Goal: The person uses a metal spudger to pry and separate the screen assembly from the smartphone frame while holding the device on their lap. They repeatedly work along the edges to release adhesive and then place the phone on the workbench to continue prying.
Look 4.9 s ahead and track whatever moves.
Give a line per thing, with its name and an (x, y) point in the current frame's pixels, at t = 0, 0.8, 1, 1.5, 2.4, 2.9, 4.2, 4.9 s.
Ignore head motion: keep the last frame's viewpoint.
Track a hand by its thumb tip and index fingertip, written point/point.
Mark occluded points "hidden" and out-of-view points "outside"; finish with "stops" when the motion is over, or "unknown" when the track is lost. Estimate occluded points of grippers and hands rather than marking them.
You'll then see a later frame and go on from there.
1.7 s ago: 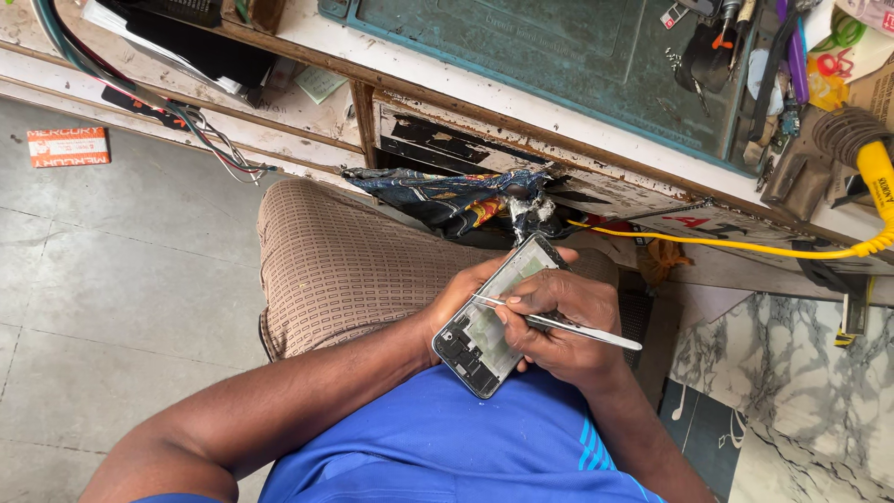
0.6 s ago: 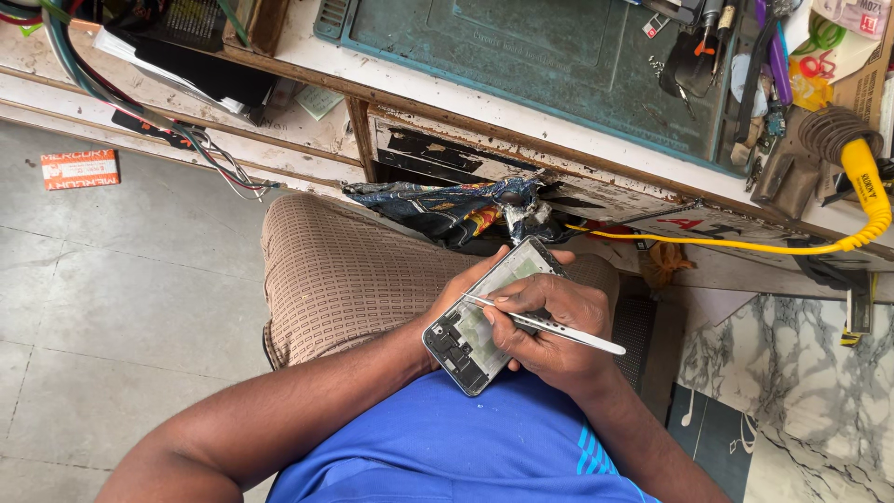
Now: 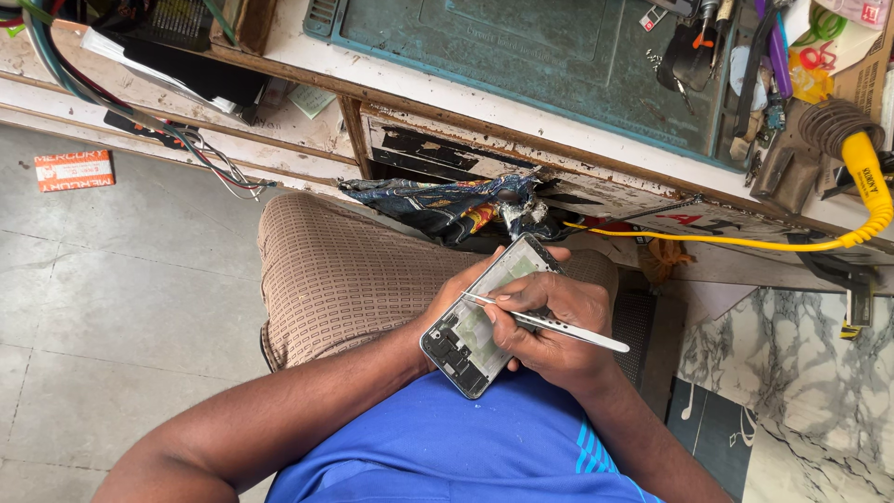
metal tweezers (prying tool): (546, 321) (543, 325) (541, 326) (542, 323) (521, 350) (524, 342) (534, 332) (544, 323)
right hand: (487, 316)/(509, 310) (486, 322)/(505, 314) (482, 323)/(502, 315) (484, 319)/(501, 312) (461, 351)/(479, 337) (464, 341)/(481, 329) (473, 328)/(494, 320) (483, 315)/(504, 310)

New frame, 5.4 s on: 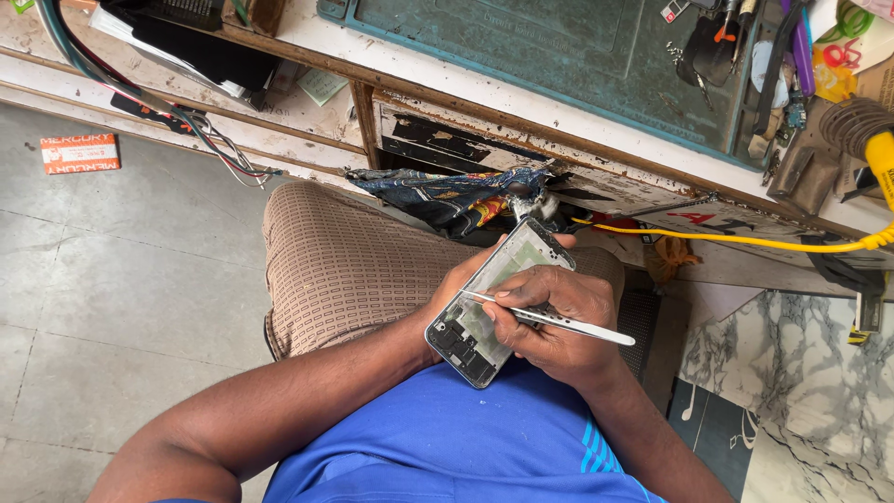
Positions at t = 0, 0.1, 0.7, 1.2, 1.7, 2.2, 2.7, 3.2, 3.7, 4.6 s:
smartphone frame with grey-green inner plate: (499, 302) (499, 302) (498, 303) (500, 305) (487, 315) (486, 314) (520, 224) (522, 63) (517, 81) (508, 92)
metal tweezers (prying tool): (549, 317) (548, 318) (550, 313) (557, 312) (621, 277) (641, 272) (673, 212) (636, 87) (607, 92) (660, 98)
left hand: (511, 242)/(563, 241) (513, 243)/(564, 241) (519, 260)/(557, 243) (511, 249)/(558, 240) (484, 231)/(560, 264) (492, 233)/(561, 282) (414, 112)/(522, 165) (484, 96)/outside (481, 112)/(437, 14) (541, 182)/(554, 106)
right hand: (487, 313)/(507, 304) (487, 313)/(507, 304) (492, 302)/(510, 298) (498, 300)/(517, 295) (572, 253)/(585, 247) (599, 247)/(606, 226) (615, 198)/(635, 183) (592, 58)/(610, 40) (578, 62)/(589, 51) (621, 84)/(624, 66)

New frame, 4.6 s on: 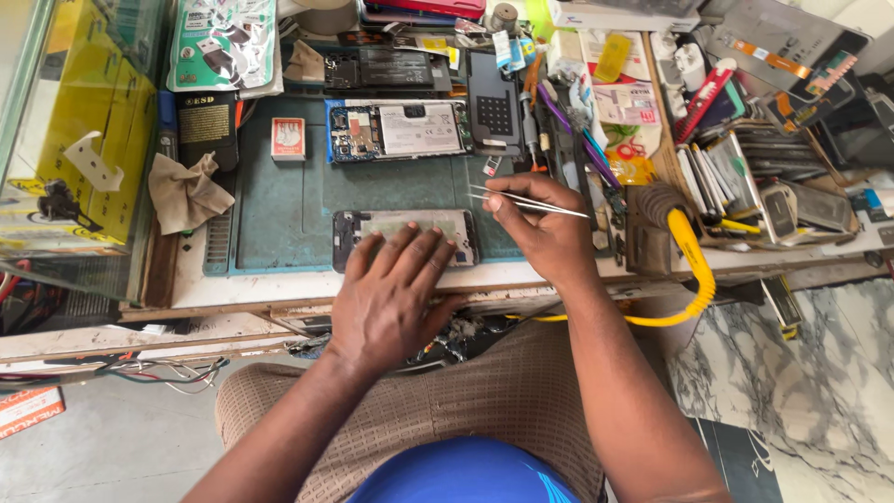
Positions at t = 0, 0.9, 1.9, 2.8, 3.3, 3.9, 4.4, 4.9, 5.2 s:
smartphone frame with grey-green inner plate: (405, 239) (434, 253) (432, 252) (427, 252) stops
metal tweezers (prying tool): (529, 203) (458, 212) (486, 207) (472, 212) (477, 211) (469, 212) stops
left hand: (462, 300)/(447, 237) (498, 314)/(474, 266) (496, 308)/(471, 257) (494, 311)/(467, 258) (492, 310)/(466, 257) (488, 307)/(460, 257) stops
right hand: (494, 202)/(491, 188) (418, 221)/(417, 214) (446, 212)/(448, 210) (432, 219)/(433, 214) (437, 219)/(438, 216) (427, 219)/(430, 214) stops

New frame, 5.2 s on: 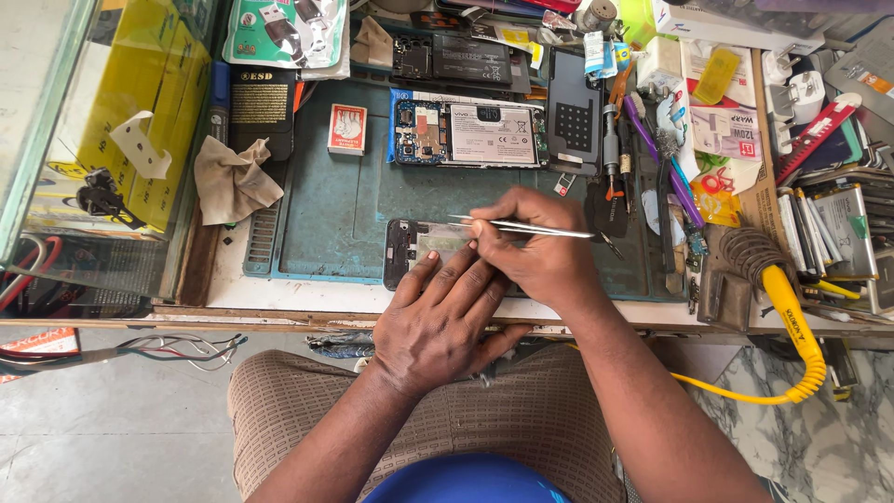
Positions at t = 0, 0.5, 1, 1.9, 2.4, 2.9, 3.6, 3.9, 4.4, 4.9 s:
smartphone frame with grey-green inner plate: (461, 260) (460, 264) (454, 272) (483, 284) (490, 288) (491, 289) (486, 286) (481, 281) (466, 273) (458, 271)
metal tweezers (prying tool): (521, 226) (610, 258) (598, 292) (588, 325) (596, 331) (598, 332) (610, 319) (625, 293) (617, 255) (594, 252)
left hand: (524, 329)/(501, 269) (524, 333)/(504, 271) (521, 341)/(502, 275) (544, 351)/(532, 286) (547, 350)/(534, 290) (550, 355)/(534, 293) (548, 351)/(533, 290) (540, 348)/(529, 284) (530, 344)/(515, 278) (522, 341)/(506, 278)
right hand: (478, 228)/(482, 222) (566, 248)/(568, 236) (560, 271)/(564, 251) (565, 288)/(575, 279) (577, 291)/(582, 282) (575, 292)/(582, 279) (581, 289)/(584, 273) (584, 273)/(588, 265) (571, 253)/(577, 250) (544, 252)/(552, 248)

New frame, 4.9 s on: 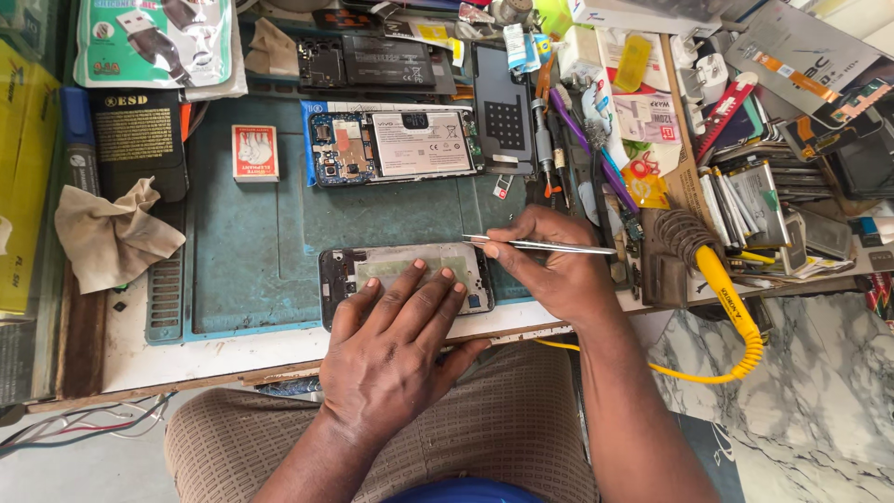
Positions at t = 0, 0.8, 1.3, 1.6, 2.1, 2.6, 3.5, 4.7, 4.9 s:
smartphone frame with grey-green inner plate: (407, 284) (400, 277) (402, 276) (399, 278) (393, 273) (391, 261) (401, 260) (409, 265) (412, 268)
metal tweezers (prying tool): (539, 245) (522, 236) (526, 234) (521, 237) (511, 234) (552, 207) (537, 216) (500, 231) (500, 231)
left hand: (481, 346)/(457, 284) (474, 341)/(449, 280) (473, 336)/(449, 277) (472, 338)/(449, 281) (465, 334)/(444, 276) (462, 318)/(438, 263) (474, 319)/(448, 261) (484, 331)/(456, 269) (488, 335)/(459, 273)
right hand: (491, 250)/(498, 245) (471, 241)/(480, 238) (476, 235)/(490, 238) (467, 241)/(481, 240) (461, 240)/(473, 237) (504, 201)/(505, 184) (547, 301)/(545, 159) (477, 237)/(477, 222) (480, 238)/(480, 229)

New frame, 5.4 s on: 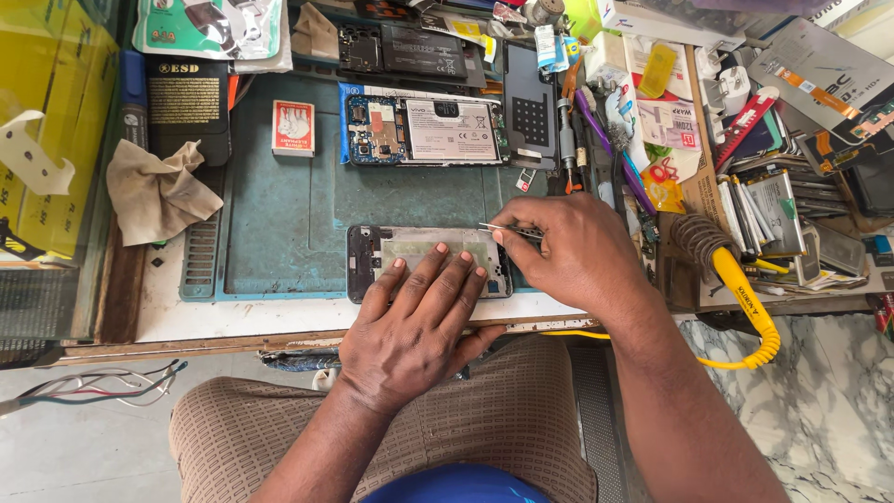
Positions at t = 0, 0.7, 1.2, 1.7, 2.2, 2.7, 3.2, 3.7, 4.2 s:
metal tweezers (prying tool): (518, 232) (513, 230) (512, 227) (511, 227) (501, 223) (508, 223) (502, 225) (499, 222) (490, 216)
left hand: (500, 334)/(476, 269) (497, 334)/(475, 270) (498, 329)/(477, 270) (498, 331)/(476, 272) (495, 329)/(476, 269) (493, 330)/(472, 269) (494, 332)/(471, 272) (489, 329)/(469, 269) (490, 317)/(469, 261)
right hand: (496, 236)/(500, 230) (489, 234)/(496, 226) (492, 232)/(492, 220) (486, 237)/(496, 231) (478, 236)/(493, 230) (483, 235)/(491, 233) (479, 236)/(491, 234) (473, 236)/(489, 227) (470, 229)/(486, 221)

